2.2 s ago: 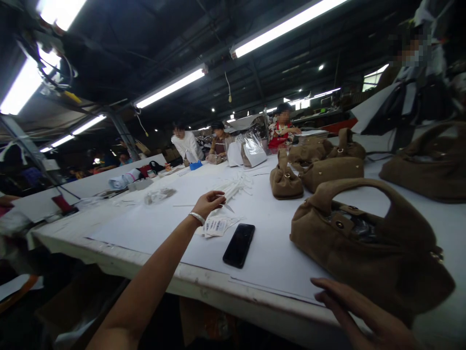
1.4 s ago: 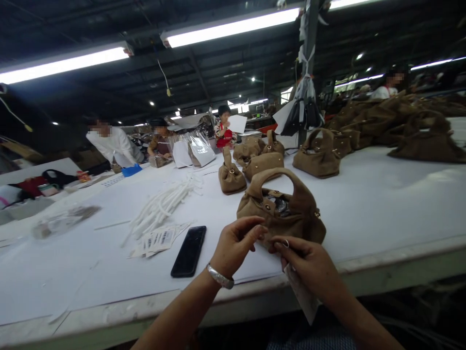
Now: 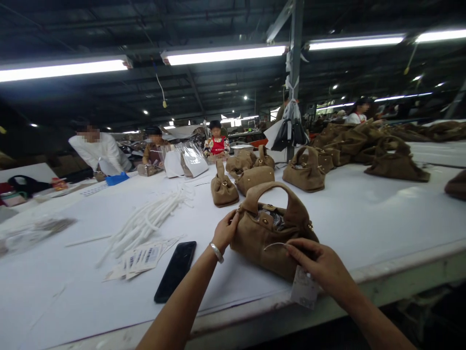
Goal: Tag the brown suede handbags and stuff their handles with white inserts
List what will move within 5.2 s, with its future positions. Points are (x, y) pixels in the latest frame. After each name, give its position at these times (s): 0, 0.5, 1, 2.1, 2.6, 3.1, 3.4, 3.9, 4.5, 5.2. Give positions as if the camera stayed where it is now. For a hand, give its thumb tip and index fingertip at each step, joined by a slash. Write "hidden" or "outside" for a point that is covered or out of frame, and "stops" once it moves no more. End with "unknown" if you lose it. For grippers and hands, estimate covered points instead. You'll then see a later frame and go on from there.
brown suede handbag: (273, 233) (283, 251) (281, 253) (274, 250) (294, 249) stops
paper hang tag with string: (304, 287) (325, 284) (330, 287) (278, 254) (304, 296) (302, 279) (296, 281) (288, 296) (285, 299) (284, 306)
left hand: (239, 213)/(241, 209) (249, 242)/(247, 234) (252, 248)/(250, 240) (252, 252)/(252, 250) (259, 276)/(262, 279) (272, 279)/(270, 278) (272, 281)/(271, 277) (274, 275)/(270, 270) (273, 273)/(261, 261) (274, 275)/(266, 269)
right hand: (288, 246)/(286, 246) (311, 262)/(307, 261) (315, 252)/(312, 249) (261, 251)/(257, 246) (300, 290)/(299, 270) (305, 278)/(307, 258) (301, 282)/(295, 272) (293, 278)/(287, 275) (283, 281)/(280, 277) (281, 282)/(281, 277)

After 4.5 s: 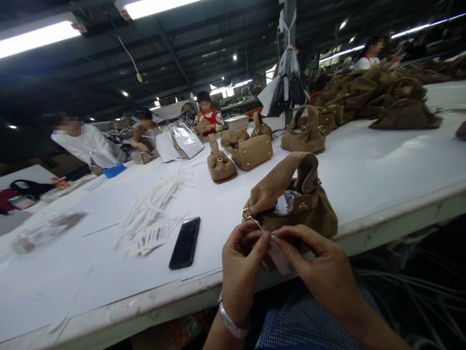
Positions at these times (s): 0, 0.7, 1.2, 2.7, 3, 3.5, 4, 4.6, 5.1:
brown suede handbag: (290, 209) (290, 209) (290, 209) (290, 209) (290, 209) (287, 214) (289, 220) (296, 230) (297, 232)
paper hang tag with string: (280, 255) (280, 261) (279, 260) (267, 248) (267, 263) (296, 217) (289, 201) (292, 221) hidden
left hand: (268, 235)/(258, 226) (270, 236)/(263, 232) (267, 235)/(259, 228) (271, 252)/(272, 237) (265, 246)/(252, 227) (280, 243)/(290, 229) (316, 225)/(312, 210) (302, 240)/(306, 218) (291, 225)/(288, 219)
right hand: (278, 240)/(276, 237) (277, 241)/(278, 237) (275, 241)/(277, 237) (277, 242)/(279, 238) (282, 260)/(282, 241) (333, 220)/(305, 212) (301, 195)/(286, 198) (308, 215)/(296, 215) (324, 215)/(299, 213)

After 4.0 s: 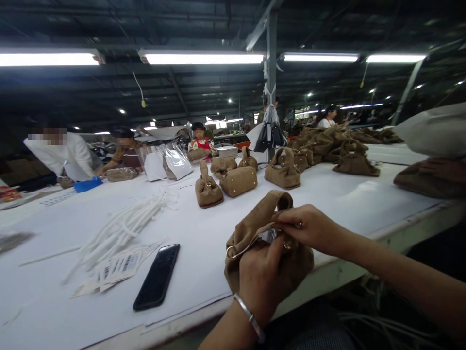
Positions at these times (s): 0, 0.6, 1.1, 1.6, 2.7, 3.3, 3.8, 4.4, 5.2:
brown suede handbag: (268, 248) (274, 258) (275, 260) (273, 250) (274, 267) (300, 276) (299, 276) (263, 265) (278, 266)
paper hang tag with string: (268, 229) (271, 249) hidden hidden hidden hidden hidden hidden hidden
left hand: (290, 253)/(287, 239) (278, 268)/(281, 245) (270, 253)/(267, 247) (265, 247)/(263, 249) (269, 242)/(271, 231) (274, 255)/(283, 252) (266, 257)/(283, 255) (252, 229)/(257, 227) (265, 233)/(264, 215)
right hand: (278, 224)/(266, 227) (285, 244)/(275, 244) (297, 244)/(277, 241) (283, 256)/(272, 233) (291, 254)/(286, 257) unknown

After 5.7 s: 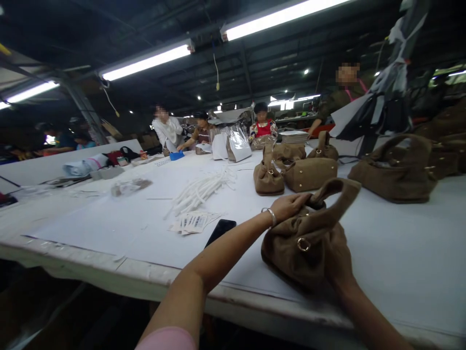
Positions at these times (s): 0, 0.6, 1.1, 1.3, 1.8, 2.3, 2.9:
brown suede handbag: (304, 243) (296, 239) (301, 239) (301, 239) (293, 235) (288, 246) (304, 276)
white foam handle insert: hidden (203, 190) (237, 147) (355, 134) hidden outside outside
left hand: (310, 196)/(312, 195) (206, 194)/(202, 191) (220, 181)/(219, 176) (266, 197)/(271, 188) (316, 189)/(311, 170) (332, 190)/(326, 187) (331, 209)/(334, 205)

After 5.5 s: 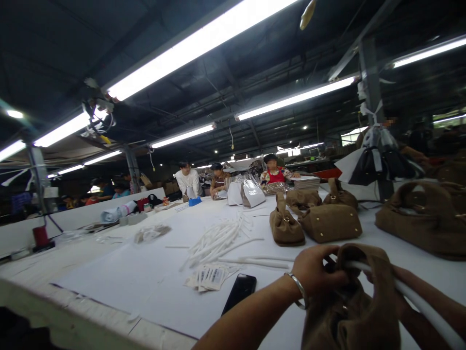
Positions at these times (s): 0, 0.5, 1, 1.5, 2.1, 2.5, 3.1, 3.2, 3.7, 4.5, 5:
brown suede handbag: (351, 306) (350, 312) (351, 334) (347, 349) outside outside outside outside outside outside outside
white foam handle insert: hidden hidden hidden (452, 344) (374, 298) (361, 272) (366, 277) hidden hidden hidden hidden
left hand: (352, 281)/(345, 251) (353, 279)/(344, 248) (349, 267)/(349, 254) (338, 257)/(345, 250) (339, 270)/(347, 271) (348, 290)/(352, 278) (339, 301)/(337, 289) (335, 306)/(334, 295) (351, 292)/(355, 293) (389, 266)/(403, 277) (394, 269)/(401, 272)

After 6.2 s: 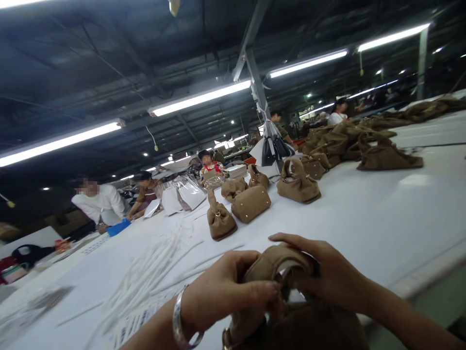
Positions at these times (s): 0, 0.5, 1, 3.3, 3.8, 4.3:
brown suede handbag: (291, 311) (244, 232) (233, 183) hidden hidden hidden
brown suede handbag: outside outside outside hidden hidden (273, 264)
left hand: (280, 286)/(281, 282) (232, 176)/(230, 187) (245, 188)/(246, 190) (182, 299)/(189, 294) (150, 329)/(145, 314) (137, 324)/(128, 312)
right hand: (290, 269)/(276, 241) (327, 259)/(321, 238) (329, 260)/(322, 246) unknown

